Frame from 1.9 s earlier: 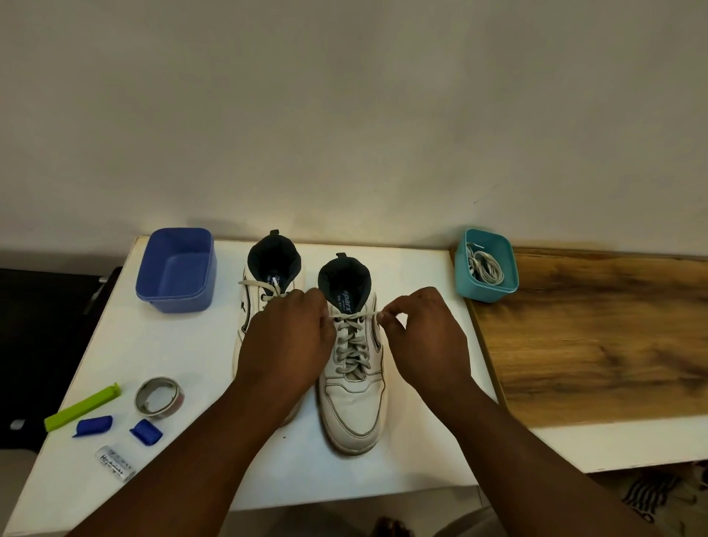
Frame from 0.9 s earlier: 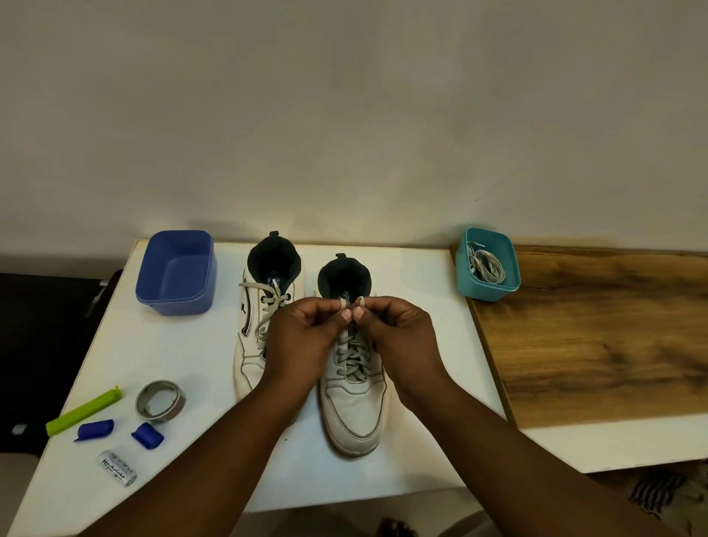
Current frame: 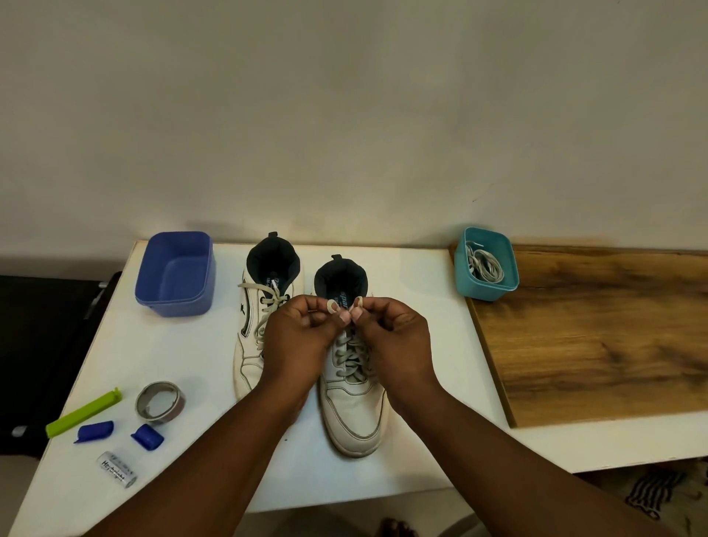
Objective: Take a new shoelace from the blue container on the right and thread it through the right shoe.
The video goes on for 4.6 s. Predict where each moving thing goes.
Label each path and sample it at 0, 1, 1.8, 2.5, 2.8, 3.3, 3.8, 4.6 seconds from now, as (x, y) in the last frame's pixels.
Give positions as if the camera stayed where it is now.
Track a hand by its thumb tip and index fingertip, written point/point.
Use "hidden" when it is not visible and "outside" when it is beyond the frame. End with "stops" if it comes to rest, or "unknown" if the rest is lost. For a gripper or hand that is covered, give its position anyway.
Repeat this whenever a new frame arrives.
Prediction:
left hand: (348, 312)/(332, 306) (348, 319)/(345, 299) (351, 311)/(356, 308) (327, 309)/(338, 310) (327, 301)/(338, 302) (354, 314)/(361, 303) (350, 321)/(349, 308) (352, 313)/(352, 313)
right hand: (357, 312)/(356, 305) (357, 315)/(361, 296) (359, 315)/(356, 298) (365, 314)/(351, 315) (369, 307)/(357, 306) (365, 309)/(354, 304) (361, 319)/(349, 297) (359, 321)/(352, 322)

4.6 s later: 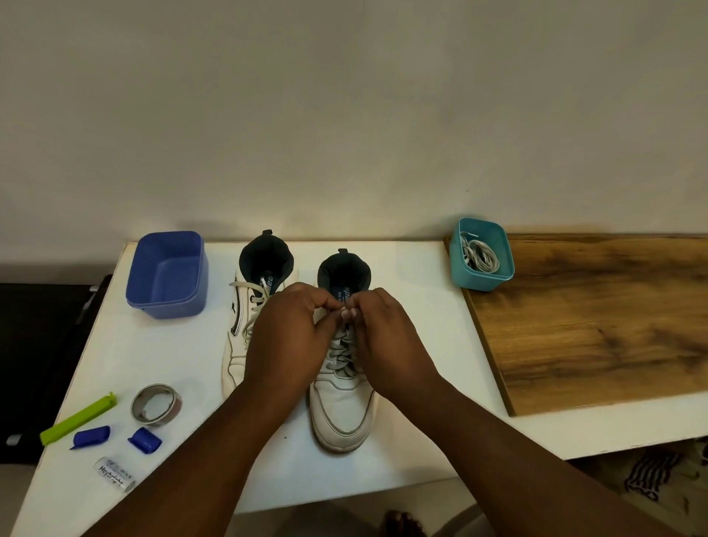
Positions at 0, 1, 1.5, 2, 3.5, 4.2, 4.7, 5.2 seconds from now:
left hand: (348, 308)/(347, 308) (334, 303)/(335, 320) (339, 305)/(344, 312) (329, 308)/(337, 324) (323, 302)/(319, 297) (326, 302)/(334, 286) (321, 305)/(340, 278) (343, 317)/(338, 278)
right hand: (355, 316)/(348, 318) (349, 319)/(346, 315) (354, 318)/(356, 323) (354, 320)/(355, 325) (360, 335)/(357, 334) (357, 314)/(346, 303) (364, 325)/(359, 326) (370, 324)/(364, 320)

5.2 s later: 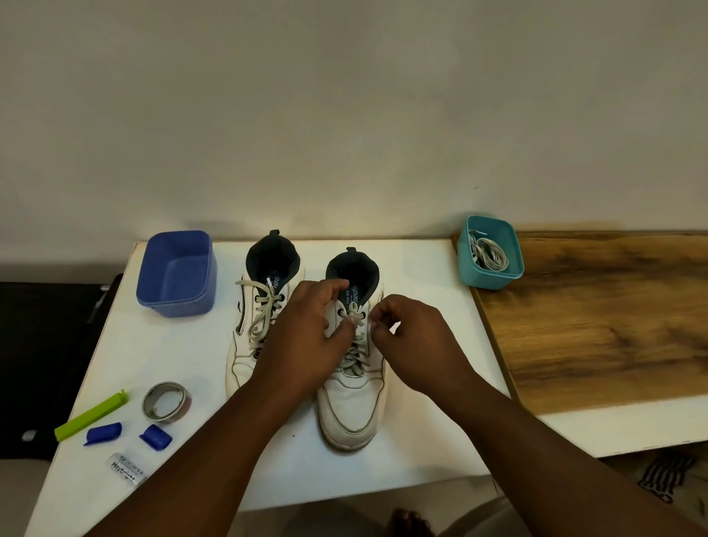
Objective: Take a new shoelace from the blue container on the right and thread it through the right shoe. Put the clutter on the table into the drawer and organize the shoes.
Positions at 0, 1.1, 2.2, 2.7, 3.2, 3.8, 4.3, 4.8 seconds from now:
off-white shoelace: (358, 330) (347, 321) stops
white drawer: hidden hidden (284, 500) (284, 500) (284, 500) (284, 500) (284, 500) (273, 529)
left hand: (350, 316)/(345, 277) (305, 345)/(249, 289) (356, 260)/(311, 109) unknown
right hand: (377, 323)/(371, 318) (356, 371)/(393, 300) (366, 253)/(461, 88) unknown

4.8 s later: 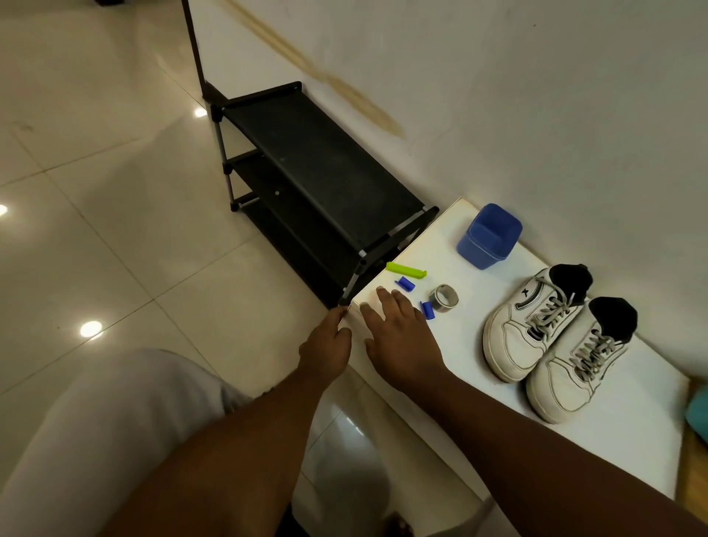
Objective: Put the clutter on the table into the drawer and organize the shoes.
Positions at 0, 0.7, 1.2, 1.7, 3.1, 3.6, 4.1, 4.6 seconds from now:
small blue clip: (427, 310) (427, 310) (427, 310) (427, 310) (454, 455) (443, 439) (422, 448) hidden
white labelled eraser: (407, 311) (407, 311) (407, 311) (407, 311) (435, 423) (416, 424) (401, 425) (386, 426)
white drawer: (409, 421) (457, 439) (459, 458) (458, 467) (433, 453) stops
left hand: (343, 328)/(348, 309) (351, 309)/(332, 324) unknown
right hand: (366, 335)/(363, 301) (372, 376)/(376, 345) (367, 422)/(374, 377) (378, 419)/(380, 390) (450, 466)/(456, 462) (441, 447)/(445, 444) (425, 456)/(427, 440) (447, 437)/(444, 421)

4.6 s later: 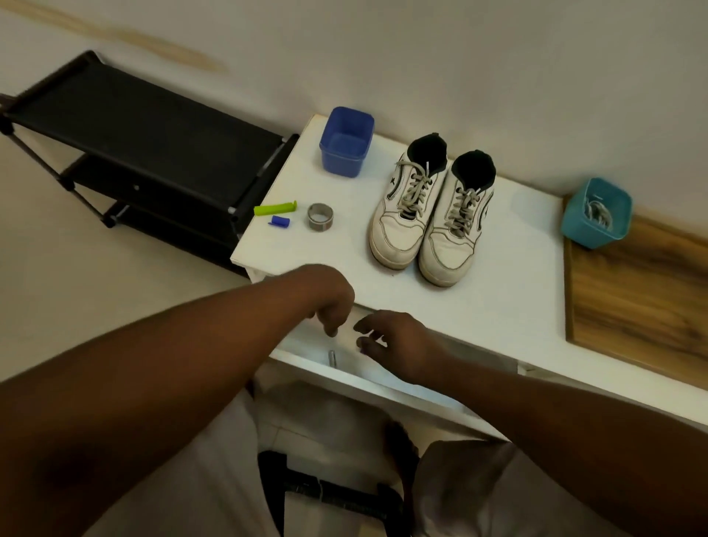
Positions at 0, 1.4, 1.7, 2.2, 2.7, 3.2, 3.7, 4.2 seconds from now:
long green clip: (275, 208) (275, 208) (275, 208) (275, 208) (275, 208) (275, 208) (274, 208) (317, 230)
small blue clip: (280, 221) hidden (366, 354) (366, 349) (346, 364) stops
roll of tape: (320, 216) (370, 314) (390, 356) (377, 356) (377, 373) stops
left hand: (337, 331)/(335, 314) (349, 318)/(340, 314) (367, 356)/(352, 353) (351, 357)/(340, 338) (348, 346)/(337, 338) (302, 199)/(286, 161) (269, 213)/(259, 163) (310, 232)/(310, 199)
right hand: (358, 340)/(356, 329) (369, 330)/(370, 322) (388, 354)/(399, 370) (378, 353)/(385, 360) (381, 365)/(383, 353) (315, 275)/(316, 249) (296, 215)/(292, 191) (331, 240)/(333, 237)

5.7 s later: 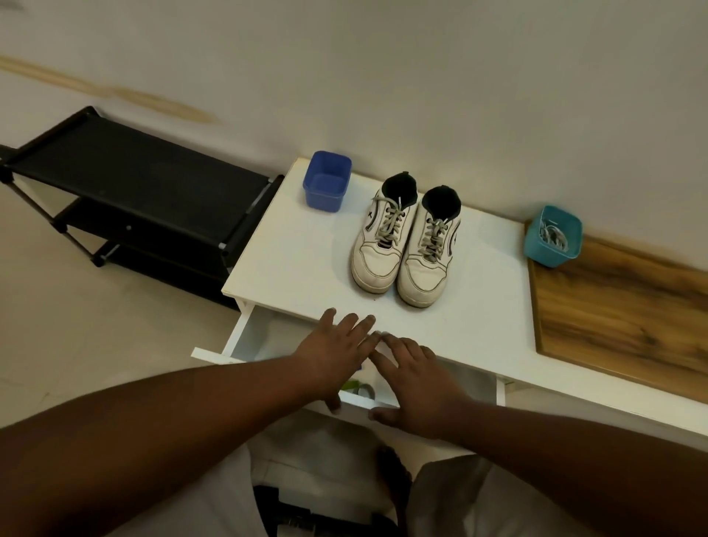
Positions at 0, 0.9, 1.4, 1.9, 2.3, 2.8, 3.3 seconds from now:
white sneaker: (429, 247) (429, 247) (429, 247) (429, 247) (430, 246) (454, 257) (456, 252)
white sneaker: (384, 234) (384, 234) (384, 234) (384, 234) (389, 231) (414, 240) (416, 236)
white drawer: (356, 382) (368, 356) (369, 353) (376, 358) stops
left hand: (341, 402)/(372, 329) (349, 329)/(361, 323) (356, 325)/(365, 321) (398, 293)/(402, 251) (399, 262)/(370, 232) (428, 267)/(397, 222) (431, 260)/(413, 217)
right hand: (369, 408)/(371, 345) (394, 356)/(382, 337) (392, 347)/(380, 334) (411, 295)/(425, 264) (407, 266)/(444, 238) (436, 275)/(474, 247) (439, 271)/(472, 240)

